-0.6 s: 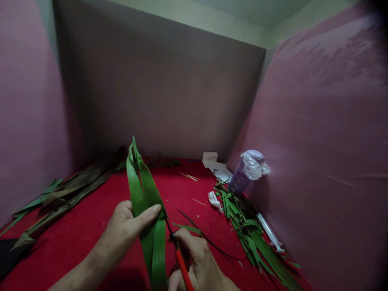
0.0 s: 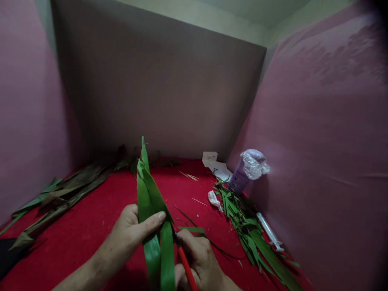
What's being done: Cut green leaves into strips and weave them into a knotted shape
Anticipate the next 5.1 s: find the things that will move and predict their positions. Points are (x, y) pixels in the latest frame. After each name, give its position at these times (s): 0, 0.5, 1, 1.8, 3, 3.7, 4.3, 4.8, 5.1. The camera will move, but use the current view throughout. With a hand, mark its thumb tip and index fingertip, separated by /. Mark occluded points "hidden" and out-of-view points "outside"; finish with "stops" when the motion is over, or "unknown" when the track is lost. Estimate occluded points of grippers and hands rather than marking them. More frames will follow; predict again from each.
split green leaf: (153, 217) (146, 217) (153, 217) (151, 217) (160, 221) (161, 221) (130, 205) (138, 224) (161, 219)
red-handled scissors: (181, 250) (178, 249) (179, 251) (177, 252) (181, 249) (184, 244) (189, 245) (182, 245) (180, 237)
left hand: (169, 215)/(166, 228) (159, 205)/(155, 218) (167, 212)/(162, 225) (164, 208)/(160, 220) (175, 222)/(167, 237) (174, 225)/(167, 240) (144, 191)/(141, 198) (138, 189)/(145, 187) (150, 196)/(150, 197)
right hand: (171, 278)/(176, 256) (164, 273)/(174, 255) (163, 273)/(176, 255) (160, 274)/(173, 259) (168, 275)/(176, 256) (169, 263)/(175, 253) (177, 277)/(178, 229) (161, 271)/(172, 230) (167, 246)/(173, 229)

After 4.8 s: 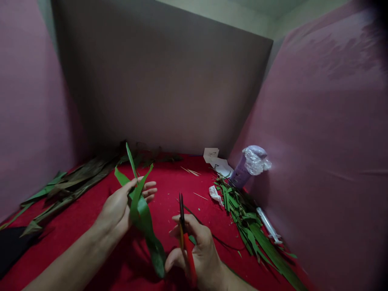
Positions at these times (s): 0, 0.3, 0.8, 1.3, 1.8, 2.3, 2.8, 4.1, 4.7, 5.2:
split green leaf: (142, 215) (163, 211) (155, 225) (156, 224) (154, 223) (151, 223) (153, 223) (153, 218) (149, 217) (150, 217)
red-handled scissors: (184, 235) (182, 228) (187, 222) (180, 226) (177, 228) (180, 229) (178, 231) (179, 233) stops
left hand: (142, 182)/(148, 180) (153, 190)/(153, 190) (160, 201)/(158, 192) (162, 199)/(162, 189) (164, 197)/(159, 194) (159, 194)/(153, 190) (161, 196)/(155, 193) (160, 195)/(156, 194) (159, 193)/(152, 191) (159, 194)/(152, 192)
right hand: (164, 259)/(175, 221) (170, 236)/(176, 221) (176, 226)/(178, 218) (171, 234)/(172, 219) (166, 243)/(172, 222) (169, 244)/(176, 228) (165, 246)/(175, 232) (169, 248)/(171, 240) (177, 247)/(177, 248) (169, 253)/(177, 249)

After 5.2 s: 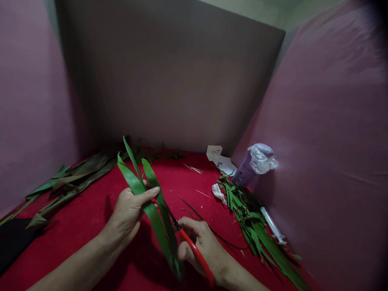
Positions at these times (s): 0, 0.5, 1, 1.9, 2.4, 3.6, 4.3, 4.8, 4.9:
left hand: (162, 190)/(155, 188) (162, 189)/(156, 190) (161, 189)/(154, 188) (162, 192)/(155, 188) (164, 192)/(158, 187) (166, 197)/(161, 192) (164, 197)/(160, 200) stops
right hand: (172, 250)/(180, 245) (170, 250)/(181, 247) (176, 248)/(178, 246) (169, 250)/(175, 239) (175, 245)/(174, 242) (172, 246)/(173, 244) (166, 255)/(174, 240) (170, 249)/(172, 240) (171, 247)/(172, 237)

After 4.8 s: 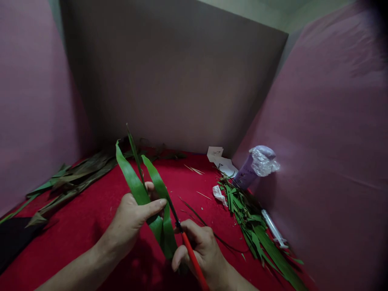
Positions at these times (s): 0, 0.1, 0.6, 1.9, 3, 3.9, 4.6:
split green leaf: (153, 215) (153, 215) (149, 209) (150, 205) (147, 206) (144, 205) (143, 204)
red-handled scissors: (184, 235) (184, 235) (183, 239) (184, 238) (183, 241) (183, 242) (182, 245)
left hand: (167, 199)/(163, 202) (165, 197)/(162, 199) (161, 193)/(155, 195) (170, 202)/(167, 197) (164, 200)/(158, 196) (160, 196)/(156, 191) (163, 199)/(159, 197)
right hand: (171, 251)/(173, 242) (172, 249)/(173, 239) (167, 262)/(174, 244) (168, 261)/(177, 243) (167, 264)/(175, 245) (174, 260)/(173, 243) (165, 269)/(176, 248)

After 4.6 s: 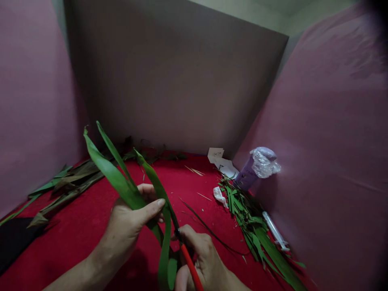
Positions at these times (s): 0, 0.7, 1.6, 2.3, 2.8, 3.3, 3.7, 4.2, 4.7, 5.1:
split green leaf: (144, 205) (146, 207) (146, 207) (148, 207) (149, 206) (150, 209) (150, 211) (153, 213) (146, 208) (146, 208)
left hand: (164, 200)/(160, 198) (167, 200)/(163, 198) (166, 196)/(160, 204) (168, 199)/(165, 211) (169, 200)/(165, 213) (171, 204)/(165, 216) (171, 205)/(165, 215) (175, 209)/(168, 221) (165, 197)/(159, 203) (164, 198)/(155, 205)
right hand: (166, 271)/(176, 250) (173, 263)/(174, 245) (167, 285)/(179, 251) (176, 269)/(175, 242) (173, 267)/(180, 250) (176, 270)/(178, 247) (174, 271)/(177, 247) (177, 264)/(178, 244) (172, 266)/(175, 248) (172, 270)/(176, 246)

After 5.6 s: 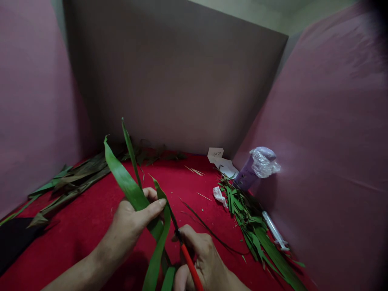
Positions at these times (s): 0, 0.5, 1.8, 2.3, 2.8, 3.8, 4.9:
red-handled scissors: (183, 247) (184, 245) (186, 244) (185, 246) (186, 244) (198, 224) (191, 217)
left hand: (166, 198)/(157, 210) (167, 199)/(160, 211) (170, 204)/(161, 215) (170, 203)/(162, 219) (170, 205)/(162, 220) (163, 190)/(159, 203) unknown
right hand: (170, 269)/(176, 249) (171, 264)/(178, 247) (173, 260)/(177, 245) (170, 271)/(181, 251) (173, 263)/(177, 250) (187, 233)/(188, 220) (182, 221)/(186, 213)

